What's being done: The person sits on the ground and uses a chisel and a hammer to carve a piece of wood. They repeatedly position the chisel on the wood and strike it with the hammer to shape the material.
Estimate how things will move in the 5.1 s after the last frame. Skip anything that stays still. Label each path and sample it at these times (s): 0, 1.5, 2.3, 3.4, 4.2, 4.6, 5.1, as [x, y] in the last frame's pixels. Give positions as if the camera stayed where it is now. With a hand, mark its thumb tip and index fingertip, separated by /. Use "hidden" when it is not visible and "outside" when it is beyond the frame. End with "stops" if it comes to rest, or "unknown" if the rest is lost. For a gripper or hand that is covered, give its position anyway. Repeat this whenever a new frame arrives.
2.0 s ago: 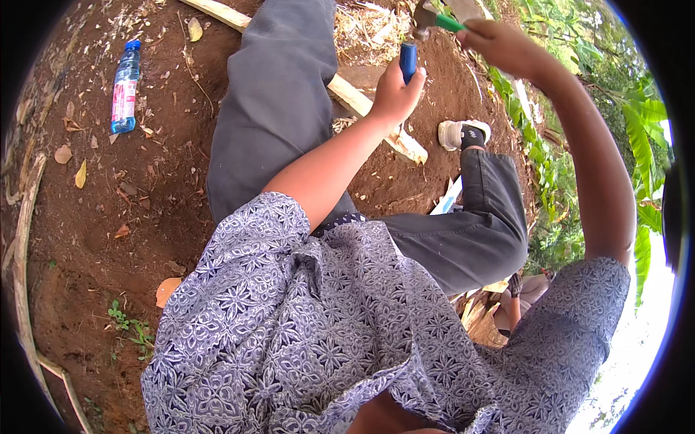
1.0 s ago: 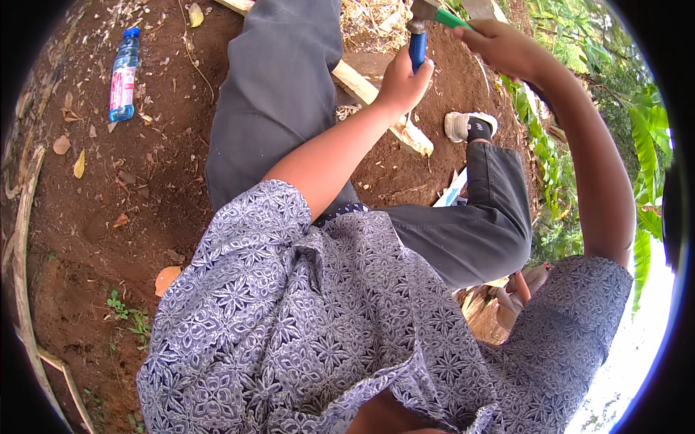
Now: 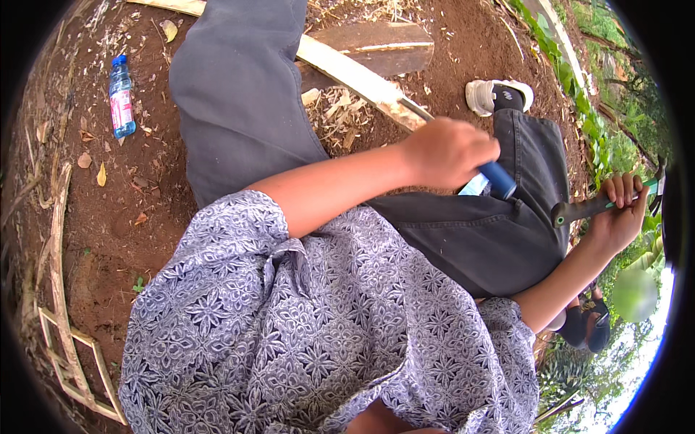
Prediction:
blue-handled chisel: [492, 174] [462, 131] [483, 75] [492, 127] [484, 125] [448, 175] [482, 126]
claw hammer with green and black handle: [610, 200] [587, 199] [583, 208] [535, 237] [504, 201] [515, 239] [523, 245]
left hand: [480, 168]/[483, 158] [546, 87]/[524, 88] [507, 86]/[478, 91] [491, 136]/[483, 124] [477, 137]/[472, 126] [436, 176]/[438, 167] [484, 138]/[476, 127]
right hand: [645, 185]/[636, 187] [628, 182]/[615, 178] [629, 199]/[615, 200] [547, 213]/[538, 200] [518, 193]/[509, 190] [531, 219]/[524, 211] [539, 230]/[529, 219]

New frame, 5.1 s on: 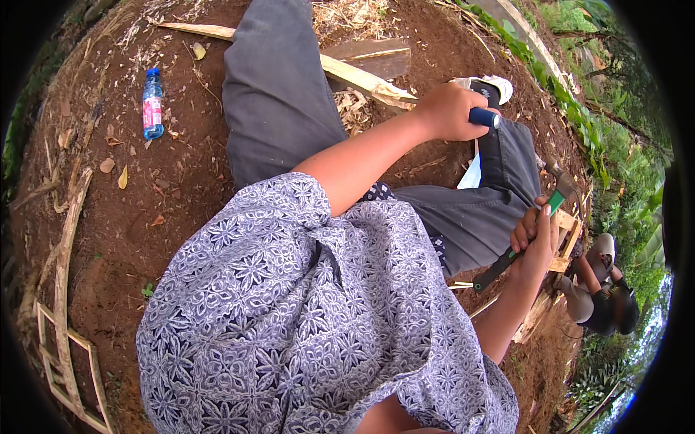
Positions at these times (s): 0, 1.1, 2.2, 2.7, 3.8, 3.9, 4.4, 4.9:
blue-handled chisel: [480, 116] [484, 113] [483, 120] [484, 106] [476, 139] [472, 148] [467, 117] [455, 75]
claw hammer with green and black handle: [536, 226] [532, 193] [538, 224] [531, 183] [560, 215] [552, 219] [524, 218] [519, 165]
left hand: [483, 127]/[475, 118] [484, 123]/[475, 112] [486, 132]/[477, 120] [487, 118]/[479, 107] [470, 146]/[463, 137] [465, 153]/[461, 143] [476, 124]/[465, 116] [473, 93]/[454, 90]
right hand: [550, 206]/[539, 199] [544, 172]/[530, 177] [548, 204]/[534, 209] [558, 167]/[536, 173] [586, 193]/[567, 197] [577, 195]/[560, 200] [543, 202]/[522, 183] [542, 151]/[519, 141]

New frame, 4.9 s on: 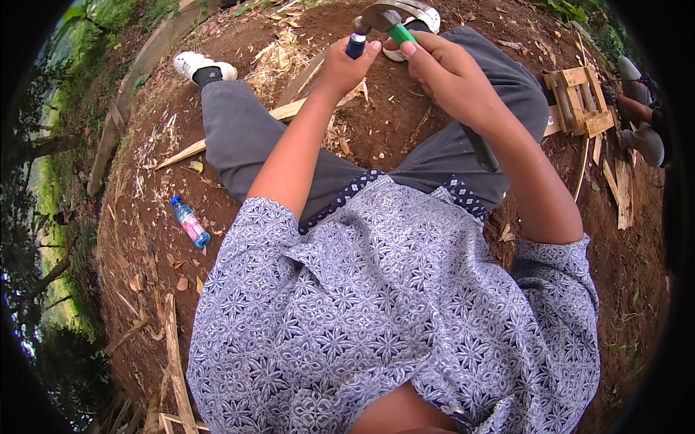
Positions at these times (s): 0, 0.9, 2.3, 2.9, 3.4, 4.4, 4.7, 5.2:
blue-handled chisel: [355, 47] [360, 46] [315, 38] [326, 40] [360, 40] [390, 50] [294, 39] [321, 36]
claw hammer with green and black handle: [424, 63] [454, 0] [472, 92] [413, 19] [422, 47] [498, 65] [491, 78] [477, 27]
left hand: [378, 46]/[368, 57] [382, 47]/[368, 59] [339, 31]/[334, 45] [350, 34]/[344, 48] [379, 41]/[367, 51] [401, 59]/[389, 59] [316, 26]/[315, 42] [345, 29]/[337, 45]
right hand: [420, 34]/[407, 47] [414, 20]/[419, 30] [459, 64]/[451, 76] [388, 3]/[400, 18] [397, 17]/[402, 26] [481, 32]/[473, 44] [476, 46]/[470, 59] outside

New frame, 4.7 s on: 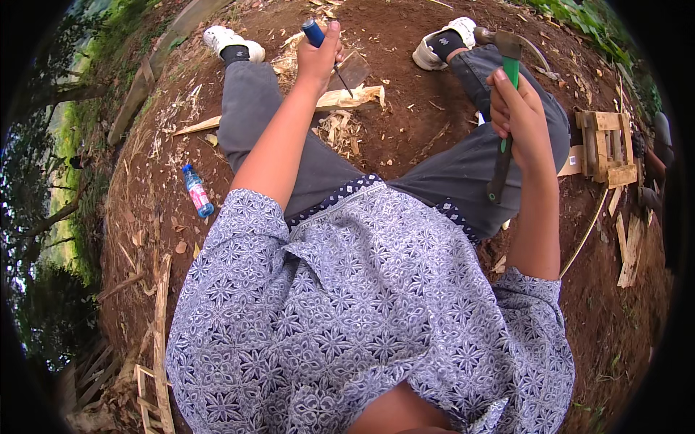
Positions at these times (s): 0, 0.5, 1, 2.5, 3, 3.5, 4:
blue-handled chisel: [315, 35] [343, 35] [370, 36] [396, 56] [404, 58] [248, 91] [333, 36]
claw hammer with green and black handle: [508, 106] [492, 50] [436, 49] [491, 71] [498, 84] [504, 104] [496, 101]
left hand: [338, 24]/[336, 40] [367, 31]/[357, 46] [392, 36]/[382, 47] [414, 65]/[402, 66] [421, 70]/[406, 69] [261, 70]/[264, 87] [358, 30]/[346, 47]
right hand: [497, 69]/[489, 82] outside/[445, 7] [414, 6]/[428, 37] [463, 30]/[466, 60] [496, 42]/[492, 65] [518, 65]/[511, 78] [505, 58]/[500, 76]

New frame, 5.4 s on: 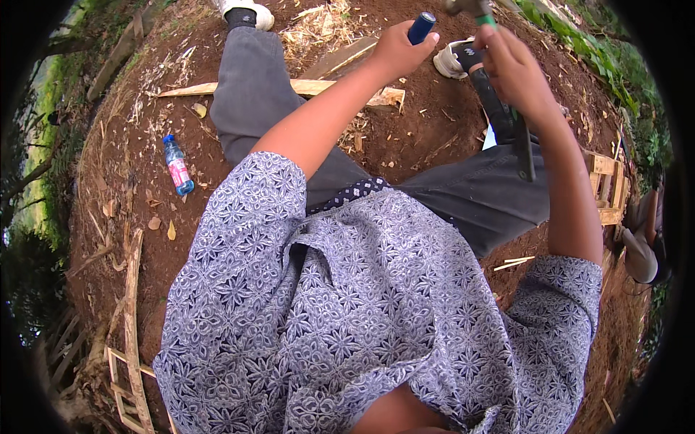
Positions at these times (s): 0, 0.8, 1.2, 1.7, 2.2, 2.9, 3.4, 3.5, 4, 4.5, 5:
blue-handled chisel: [419, 30] [422, 38] [420, 39] [425, 42] [439, 64] [365, 16] [417, 24] [426, 30] [424, 28] [429, 39] [434, 47]
claw hammer with green and black handle: [502, 65] [517, 60] [494, 73] [488, 86] [498, 115] [548, 168] [589, 95] [539, 58] [561, 53] [518, 68] [513, 80]
left hand: [432, 35]/[419, 42] [437, 48]/[423, 51] [439, 51]/[427, 53] [444, 58]/[431, 58] [447, 79]/[444, 72] [386, 10]/[376, 23] [434, 34]/[421, 43] [442, 39]/[429, 46] [439, 40]/[426, 46] [443, 52]/[431, 55] [446, 60]/[436, 60]
right hand: [501, 19]/[488, 38] [485, 25]/[484, 50] [480, 31]/[483, 58] [482, 38]/[485, 67] [497, 78]/[496, 103] [569, 133]/[552, 142] [600, 49]/[582, 51] [544, 14]/[533, 23] [544, 11]/[526, 13] [527, 17]/[514, 30] [517, 23]/[510, 42]

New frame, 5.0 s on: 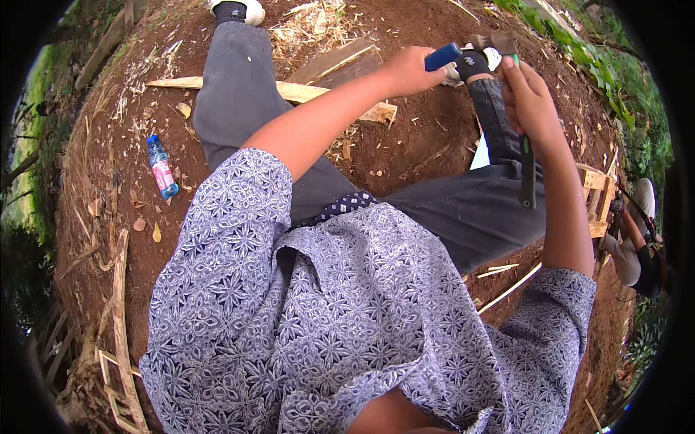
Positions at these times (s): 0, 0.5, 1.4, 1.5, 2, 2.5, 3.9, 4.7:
blue-handled chisel: [439, 59] [438, 65] [454, 98] [451, 96] [387, 18] [420, 34] [436, 55] [432, 60]
claw hammer with green and black handle: [520, 109] [523, 106] [518, 118] [521, 111] [505, 112] [502, 110] [559, 104] [521, 108]
left hand: [449, 73]/[439, 71] [445, 81]/[436, 78] [445, 109]/[442, 104] [446, 106]/[440, 102] [405, 29]/[395, 31] [436, 50]/[418, 54] [439, 75]/[433, 73] [437, 81]/[428, 79]
right hand: [535, 50]/[523, 68] [523, 56]/[515, 78] [549, 79]/[534, 86] [545, 73]/[529, 82] [525, 66]/[511, 79] [520, 65]/[505, 77] [563, 51]/[543, 65] [510, 66]/[500, 93]

